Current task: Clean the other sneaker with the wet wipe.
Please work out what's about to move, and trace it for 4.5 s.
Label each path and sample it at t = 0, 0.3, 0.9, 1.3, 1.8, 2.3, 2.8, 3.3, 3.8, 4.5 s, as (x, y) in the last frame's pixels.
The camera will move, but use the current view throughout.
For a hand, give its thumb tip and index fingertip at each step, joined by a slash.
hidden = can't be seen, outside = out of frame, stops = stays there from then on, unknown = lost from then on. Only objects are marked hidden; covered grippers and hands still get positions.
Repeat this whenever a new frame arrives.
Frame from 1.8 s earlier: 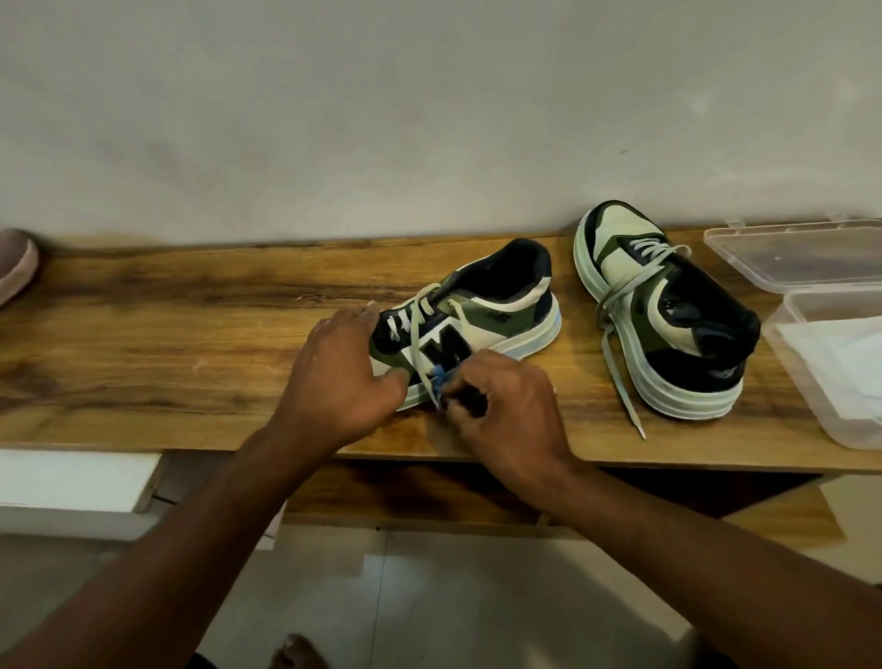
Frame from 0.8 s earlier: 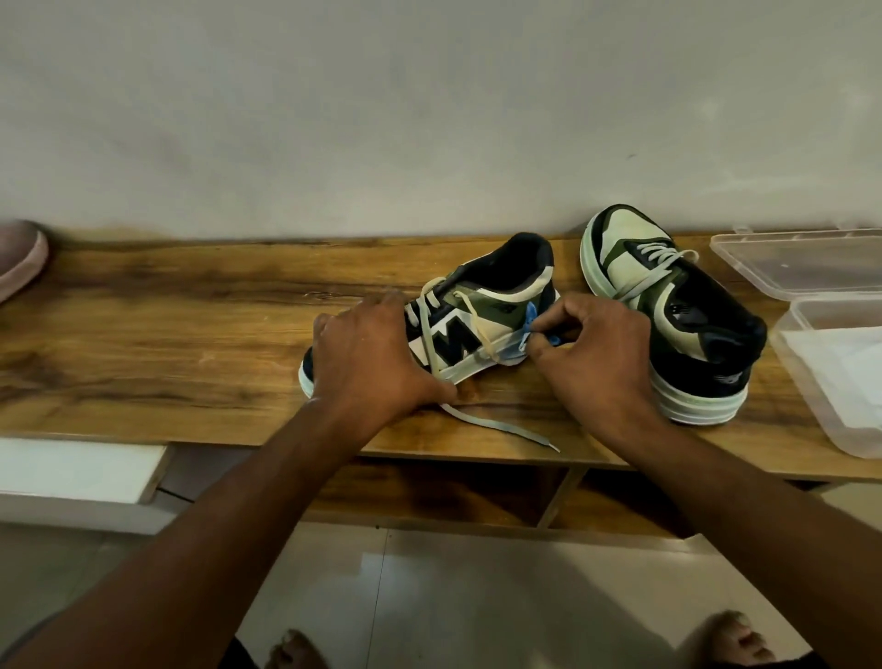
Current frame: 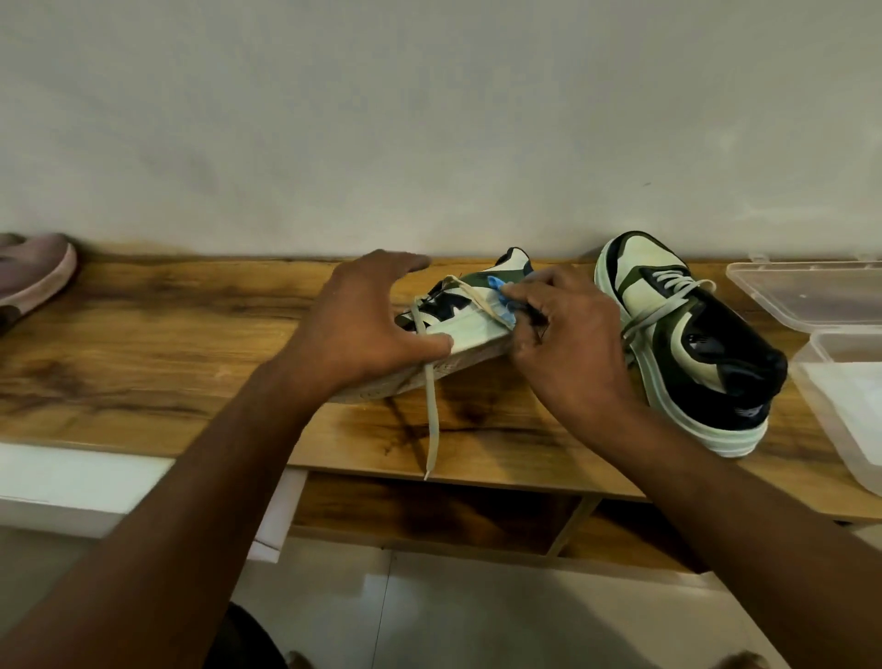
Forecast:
green, cream and black sneaker: (438, 326) (450, 321) (432, 318) (433, 318) (435, 317) (434, 317) (435, 317) (436, 316) (436, 317) (455, 313)
small blue and black brush: (506, 299) (504, 299) (510, 298) (506, 295) (527, 283) (521, 285) (510, 288) (507, 287) (518, 284) (525, 281)
left hand: (459, 346)/(429, 257) (462, 352)/(447, 304) (454, 346)/(446, 309) (453, 335)/(443, 300) (455, 338)/(447, 304) (454, 338)/(447, 304) (457, 334)/(449, 295) (459, 335)/(450, 298) (457, 337)/(450, 302) (465, 331)/(450, 278)
right hand: (523, 317)/(507, 280) (520, 310)/(503, 281) (522, 326)/(507, 296) (524, 335)/(515, 299) (542, 323)/(532, 296) (538, 324)/(528, 296) (523, 345)/(515, 296) (523, 356)/(510, 300) (529, 345)/(521, 296) (542, 333)/(528, 289)

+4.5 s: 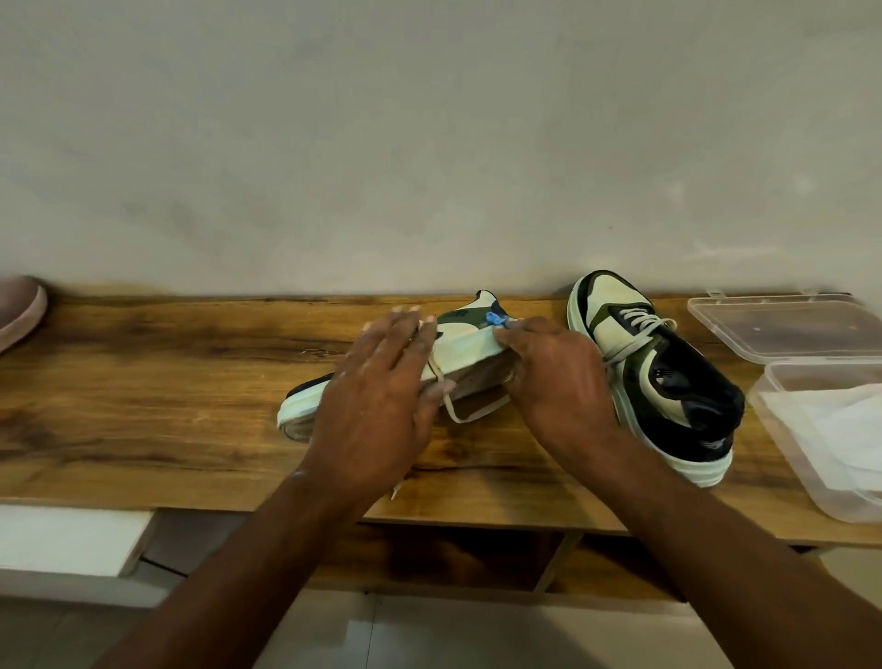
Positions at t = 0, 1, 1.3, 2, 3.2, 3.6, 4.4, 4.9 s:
green, cream and black sneaker: (434, 356) (385, 377) (380, 376) (379, 374) (393, 371) (344, 384) (332, 384) (336, 384)
small blue and black brush: (500, 321) (468, 335) (483, 327) (458, 333) (518, 344) (477, 364) (457, 377) (488, 403)
left hand: (444, 374)/(429, 322) (423, 403)/(429, 353) (428, 410)/(432, 361) (427, 414)/(432, 361) (430, 413)/(434, 356) (415, 410)/(427, 354) (423, 422)/(430, 373) (427, 427)/(433, 377)
right hand: (519, 371)/(504, 329) (502, 379)/(481, 338) (505, 366)/(483, 334) (489, 370)/(474, 338) (534, 351)/(522, 328) (486, 383)/(472, 355) (470, 395)/(459, 368) (492, 397)/(487, 380)

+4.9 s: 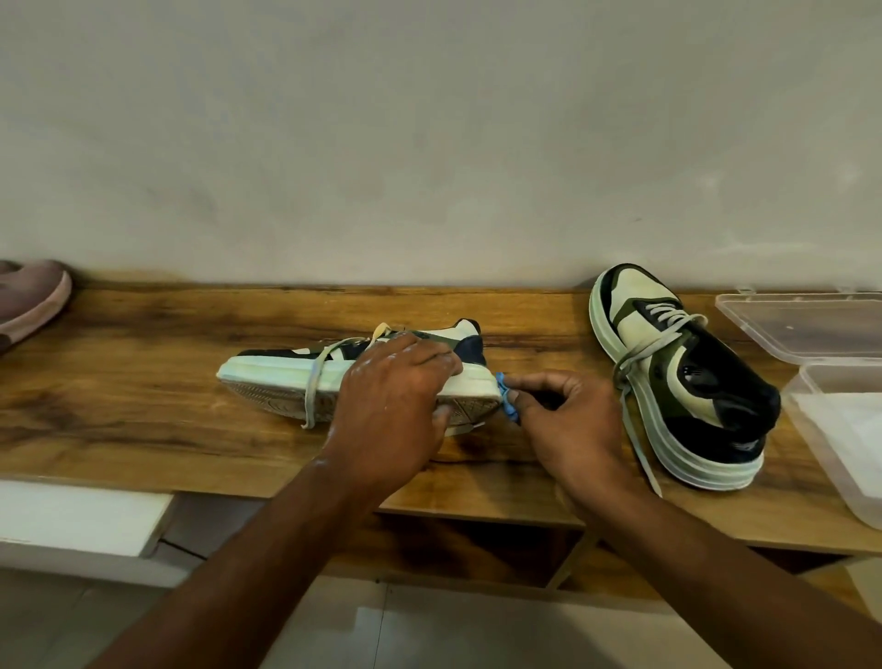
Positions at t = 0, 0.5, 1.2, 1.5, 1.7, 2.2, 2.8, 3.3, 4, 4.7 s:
green, cream and black sneaker: (356, 372) (359, 374) (350, 381) (349, 381) (349, 381) (344, 379) (388, 366) stops
small blue and black brush: (509, 396) (510, 401) (484, 358) (479, 352) (488, 347) (481, 366) (520, 393) (522, 392) (496, 398) (490, 413)
left hand: (446, 418)/(453, 368) (447, 425)/(453, 377) (442, 429)/(450, 390) (442, 428)/(450, 390) (442, 429)/(452, 392) (436, 428)/(442, 386) (457, 407)/(464, 397) (448, 440)/(448, 401) (454, 427)/(465, 350) (445, 436)/(458, 359)
right hand: (512, 390)/(508, 372) (507, 389)/(501, 376) (491, 358)/(484, 338) (493, 362)/(482, 336) (496, 345)/(491, 328) (489, 376)/(481, 357) (520, 399)/(517, 389) (523, 396)/(521, 380) (497, 415)/(492, 395) (485, 425)/(487, 420)

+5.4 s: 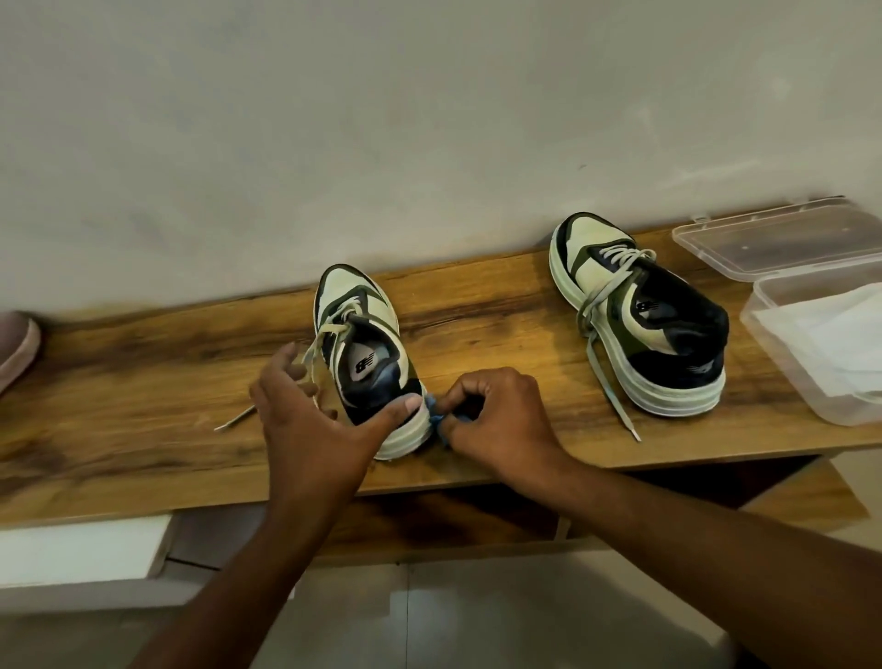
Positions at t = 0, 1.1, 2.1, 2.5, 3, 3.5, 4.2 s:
green, cream and black sneaker: (367, 356) (430, 346) (405, 322) (397, 315) (384, 311) (389, 314) (398, 320)
small blue and black brush: (438, 414) (459, 370) (372, 434) (410, 358) (384, 379) (378, 412) (414, 337)
left hand: (414, 405)/(307, 344) (404, 413)/(395, 369) (366, 379)/(375, 355) (370, 371)/(371, 347) (370, 363)/(374, 348) (374, 365)/(380, 356) (367, 381)/(369, 357)
right hand: (439, 425)/(435, 413) (459, 372)/(457, 359) (398, 453)/(385, 433) (431, 380)/(416, 361) (407, 393)/(398, 373) (394, 429)/(377, 405) (443, 360)/(423, 336)

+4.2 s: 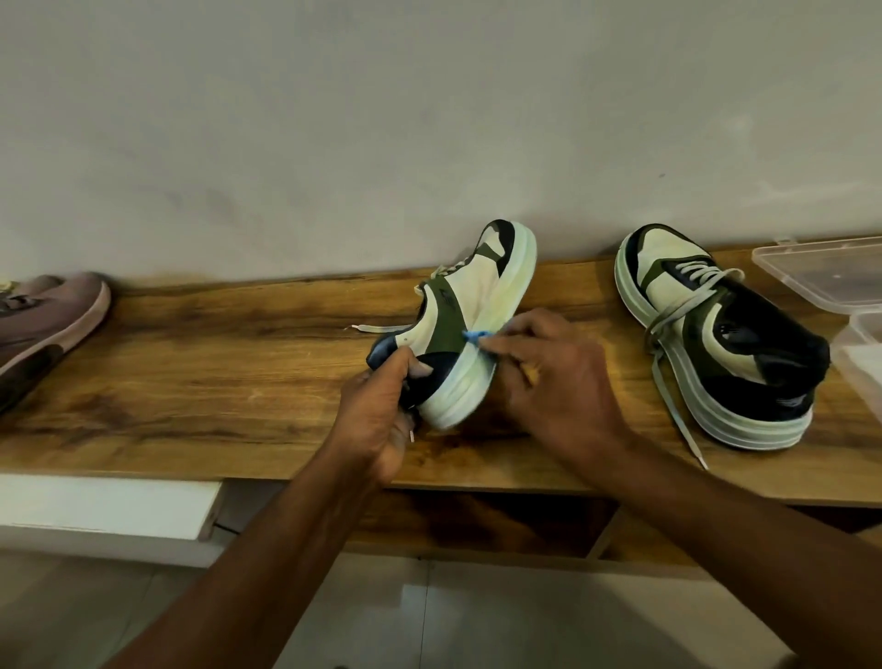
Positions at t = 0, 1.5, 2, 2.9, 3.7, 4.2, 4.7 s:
green, cream and black sneaker: (462, 317) (457, 314) (460, 299) (460, 306) (460, 311) (471, 317) (481, 319)
small blue and black brush: (478, 337) (496, 292) (452, 326) (470, 318) (491, 292) (520, 268) (551, 255)
left hand: (425, 375)/(428, 351) (395, 357)/(383, 337) (446, 386)/(434, 320) (445, 385)/(432, 331) (448, 389)/(437, 335) (454, 399)/(448, 348) (454, 403)/(449, 353)
right hand: (505, 363)/(488, 336) (518, 331)/(504, 299) (479, 367)/(458, 335) (497, 360)/(480, 320) (515, 336)/(499, 296) (548, 301)/(533, 272) (584, 284)/(563, 260)

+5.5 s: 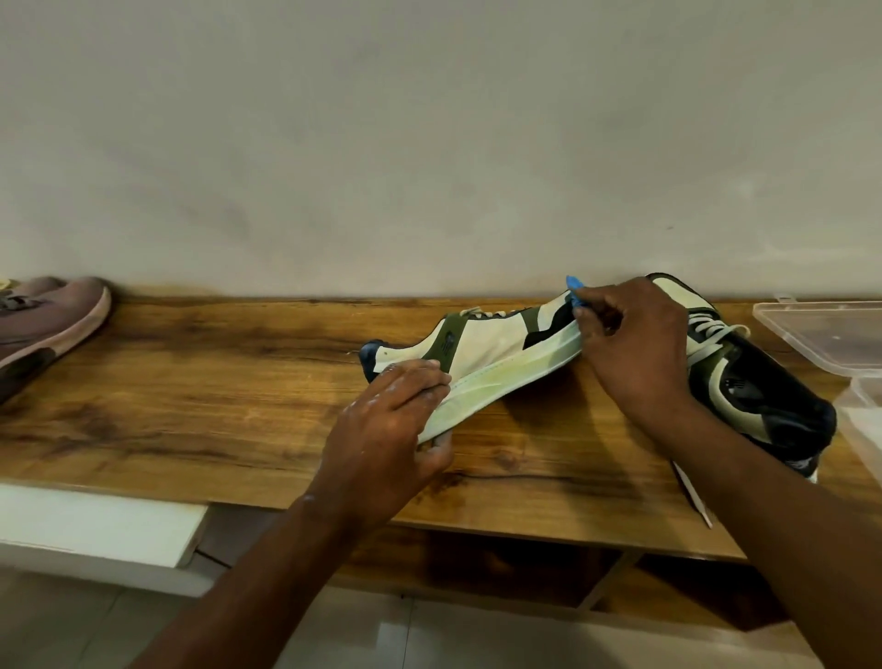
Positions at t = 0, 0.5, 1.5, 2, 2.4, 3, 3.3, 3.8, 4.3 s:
green, cream and black sneaker: (485, 356) (484, 355) (492, 355) (490, 359) (484, 367) (503, 366) (482, 375) (488, 393) (483, 395)
small blue and black brush: (577, 292) (518, 326) (435, 350) (434, 352) (473, 322) (408, 356) (481, 333) (526, 359) (539, 368)
left hand: (448, 436)/(449, 384) (446, 432)/(447, 383) (443, 449)/(441, 405) (441, 448)/(439, 405) (443, 445)/(447, 406) (435, 450)/(441, 425) (422, 435)/(429, 403) (422, 419)/(434, 372) (412, 431)/(362, 334)
right hand: (582, 309)/(584, 288) (541, 355)/(522, 332) (455, 377)/(434, 355) (450, 377)/(431, 359) (482, 342)/(468, 327) (440, 365)/(414, 353) (513, 355)/(489, 340) (548, 372)/(527, 357) (567, 400)/(535, 373)

